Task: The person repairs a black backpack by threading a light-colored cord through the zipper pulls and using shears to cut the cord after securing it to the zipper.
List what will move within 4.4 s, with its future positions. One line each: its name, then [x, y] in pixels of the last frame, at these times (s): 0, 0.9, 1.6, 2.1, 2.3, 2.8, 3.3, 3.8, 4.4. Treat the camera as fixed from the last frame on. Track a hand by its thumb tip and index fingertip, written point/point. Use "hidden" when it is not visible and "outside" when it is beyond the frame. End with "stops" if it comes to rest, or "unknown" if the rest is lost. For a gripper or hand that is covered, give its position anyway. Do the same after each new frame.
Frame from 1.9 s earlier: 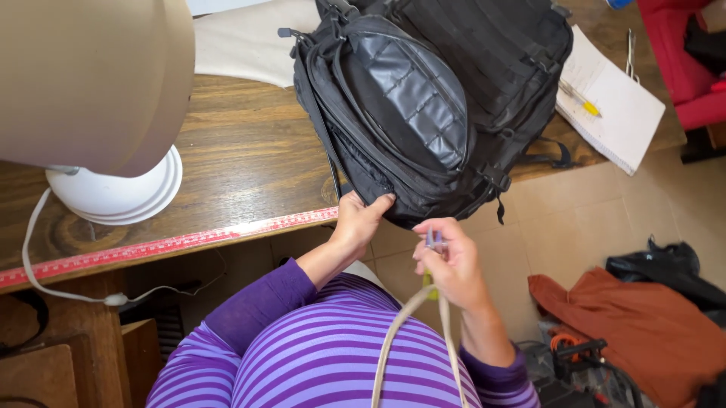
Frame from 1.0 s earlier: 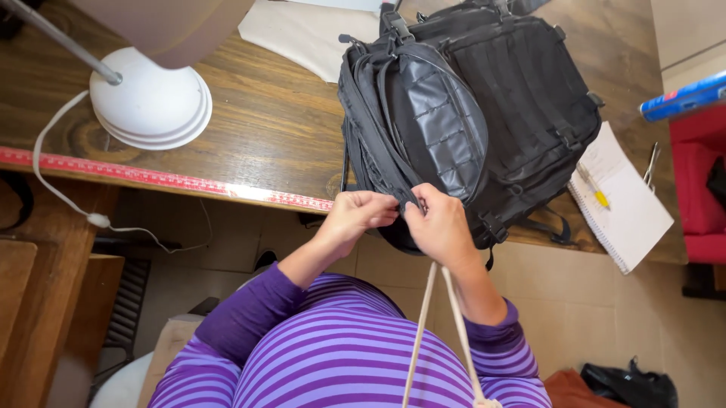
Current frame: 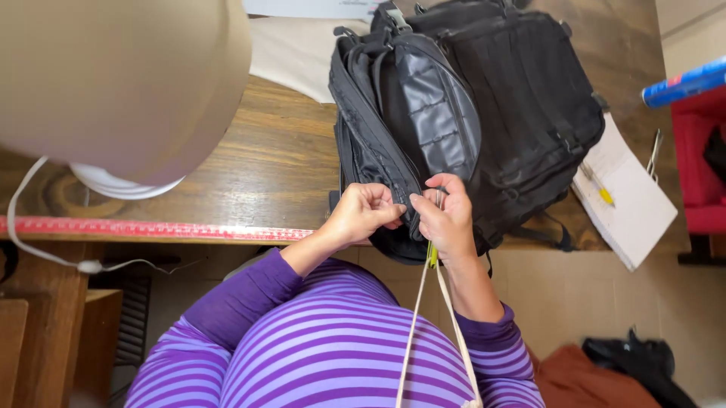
black backpack: [467, 119] [462, 109] [470, 111] [490, 114] [489, 126] [489, 114] [480, 109] [481, 114] [483, 117]
yellow-green thread snips on a cord: [434, 232] [412, 189] [421, 227] [477, 263] [479, 259] [454, 225] [447, 199] [453, 189] [435, 212]
left hand: [404, 211]/[398, 215] [390, 194]/[385, 201] [346, 105]/[345, 58] [385, 128]/[374, 129] [388, 124]/[387, 128] [391, 78]/[385, 73] [403, 187]/[399, 190] [413, 207]/[400, 197] [423, 211]/[390, 196]
right hand: [414, 196]/[429, 183] [388, 203]/[402, 189] [410, 221]/[413, 211] [466, 256]/[471, 248] [460, 251]/[468, 244] [430, 219]/[440, 217] [426, 199]/[439, 196] [428, 195]/[438, 192] [440, 216]/[430, 215]

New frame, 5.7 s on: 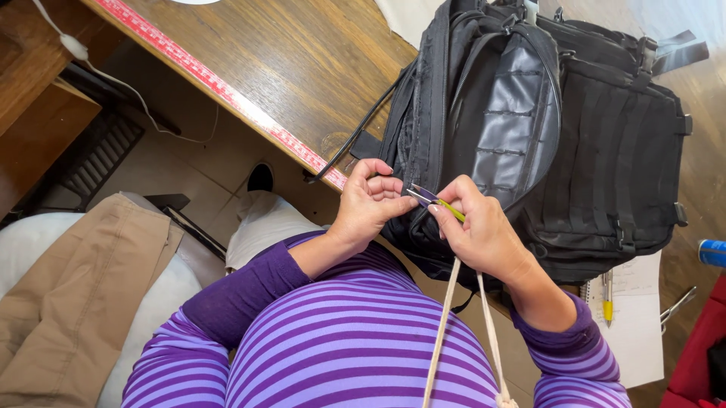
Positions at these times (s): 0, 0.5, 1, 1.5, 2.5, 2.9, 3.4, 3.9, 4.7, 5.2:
yellow-green thread snips on a cord: [438, 204] [437, 207] [434, 210] [433, 211] [426, 217] [429, 214] [426, 215] [431, 211] [425, 211] [425, 211]
left hand: [415, 202]/[390, 171] [414, 204]/[390, 175] [410, 204]/[388, 175] [409, 204]/[387, 175] [409, 205]/[392, 177] [406, 190]/[396, 173] stops
right hand: [437, 210]/[437, 206] [436, 214]/[436, 213] [429, 215]/[433, 215] [427, 217]/[431, 216] [408, 224]/[425, 224] [416, 215]/[432, 244] [415, 214]/[432, 241] [419, 213]/[436, 240] [413, 209]/[431, 237] [414, 211]/[429, 235]

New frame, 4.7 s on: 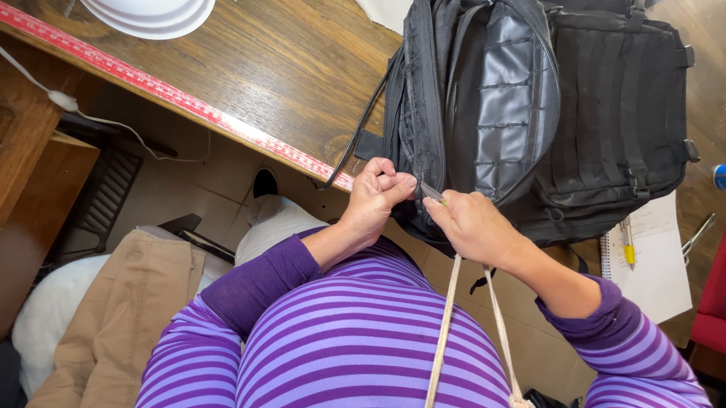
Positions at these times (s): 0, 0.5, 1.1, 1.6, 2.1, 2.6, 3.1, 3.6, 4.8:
black backpack: [538, 108] [538, 107] [540, 108] [552, 118] [545, 119] [534, 117] [537, 106] [533, 104] [541, 114]
yellow-green thread snips on a cord: [440, 199] [439, 199] [444, 194] [456, 203] [446, 204] [441, 208] [435, 210] [451, 229] [455, 170]
left hand: [414, 179]/[393, 172] [415, 180]/[393, 171] [413, 179]/[392, 168] [422, 178]/[399, 167] [418, 178]/[395, 168] [415, 177]/[393, 169] [414, 178]/[396, 167] [413, 178]/[396, 166] [425, 173]/[415, 169]
right hand: [428, 201]/[450, 224] [429, 202]/[447, 222] [435, 198]/[437, 220] [447, 183]/[442, 212] [442, 190]/[441, 209] [437, 193]/[436, 213] [434, 195]/[426, 213] [451, 201]/[432, 219] [436, 182]/[436, 180]

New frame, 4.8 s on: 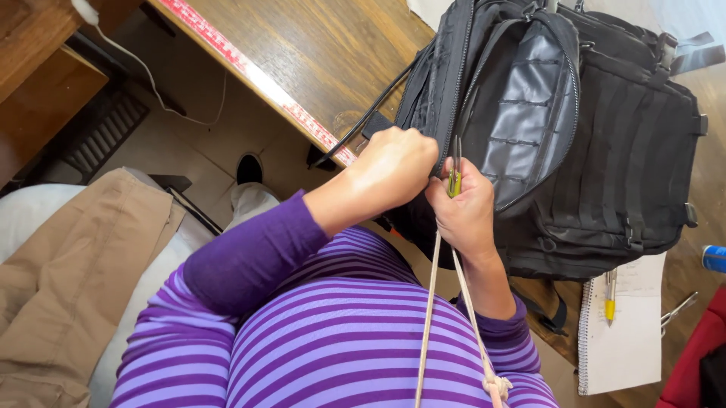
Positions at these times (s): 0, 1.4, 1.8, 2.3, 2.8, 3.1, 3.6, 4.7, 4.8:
black backpack: [550, 134] [541, 123] [534, 121] [538, 118] [540, 119] [538, 116] [540, 122] stops
yellow-green thread snips on a cord: [455, 173] [410, 205] [426, 208] [426, 211] [431, 206] [425, 207] [420, 203] stops
left hand: [424, 169]/[415, 164] [412, 179]/[411, 183] [414, 177]/[411, 182] [413, 173]/[411, 180] stops
right hand: [434, 182]/[434, 179] [423, 198]/[397, 220] [432, 203]/[412, 220] [431, 191]/[414, 214] [430, 188]/[416, 206] [423, 190]/[412, 205] [422, 181]/[407, 198] stops

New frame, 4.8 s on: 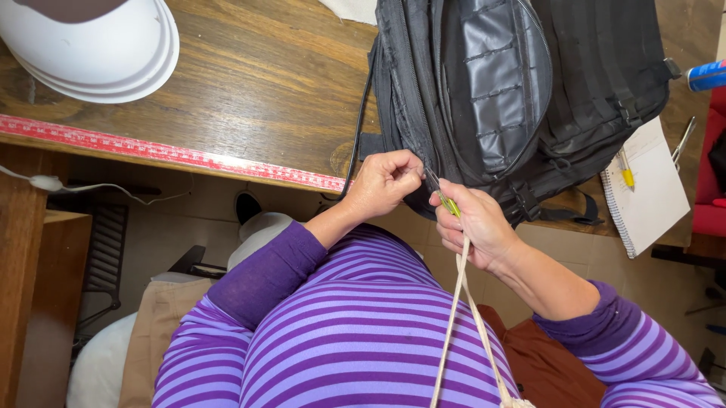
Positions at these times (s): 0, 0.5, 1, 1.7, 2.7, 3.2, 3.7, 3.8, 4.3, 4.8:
black backpack: [522, 77] [519, 74] [520, 71] [536, 72] [530, 57] [521, 59] [517, 58] [518, 61] [513, 60] [513, 55]
yellow-green thread snips on a cord: [445, 198] [447, 200] [450, 154] [460, 136] [462, 158] [468, 161] [441, 191] [447, 191] [442, 193] [433, 188]
left hand: [419, 172]/[423, 176] [415, 173]/[418, 177] [419, 165]/[423, 169] [432, 158]/[420, 151] [415, 154]/[417, 161] stops
right hand: [441, 180]/[431, 201] [443, 180]/[432, 203] [433, 155]/[441, 149] [434, 142]/[449, 151] [426, 160]/[449, 148] [451, 158]/[441, 175] [444, 177]/[426, 198] [448, 174]/[430, 194] [442, 174]/[427, 195] [432, 169]/[417, 188]

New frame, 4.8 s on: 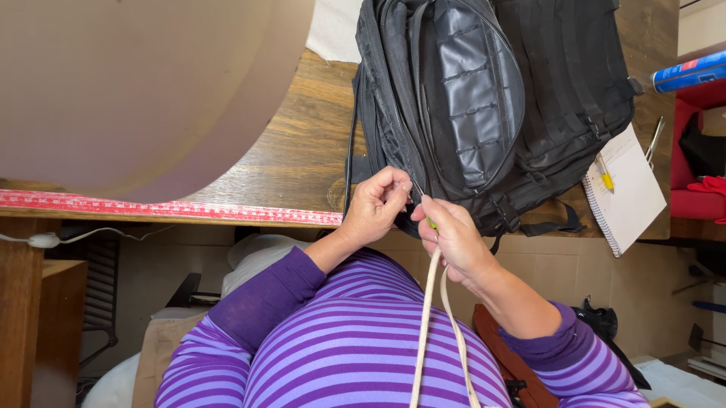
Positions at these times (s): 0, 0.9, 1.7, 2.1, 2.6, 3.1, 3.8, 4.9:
black backpack: [495, 91] [493, 95] [495, 96] [496, 97] [496, 97] [495, 101] [498, 100] [511, 97]
yellow-green thread snips on a cord: [429, 215] [430, 212] [428, 217] [430, 218] [429, 219] [428, 219] [428, 224] [453, 169]
left hand: [407, 183]/[410, 191] [407, 183]/[410, 190] [409, 185]/[410, 192] [409, 185]/[410, 192] [408, 185]/[410, 192] [406, 185]/[408, 193] [404, 184]/[407, 191] [413, 162]/[409, 167]
right hand: [427, 198]/[414, 216] [430, 190]/[414, 217] [425, 195]/[412, 220] [429, 197]/[414, 220] [426, 195]/[415, 222] [423, 194]/[413, 219] [428, 201]/[415, 232] [435, 170]/[442, 180]

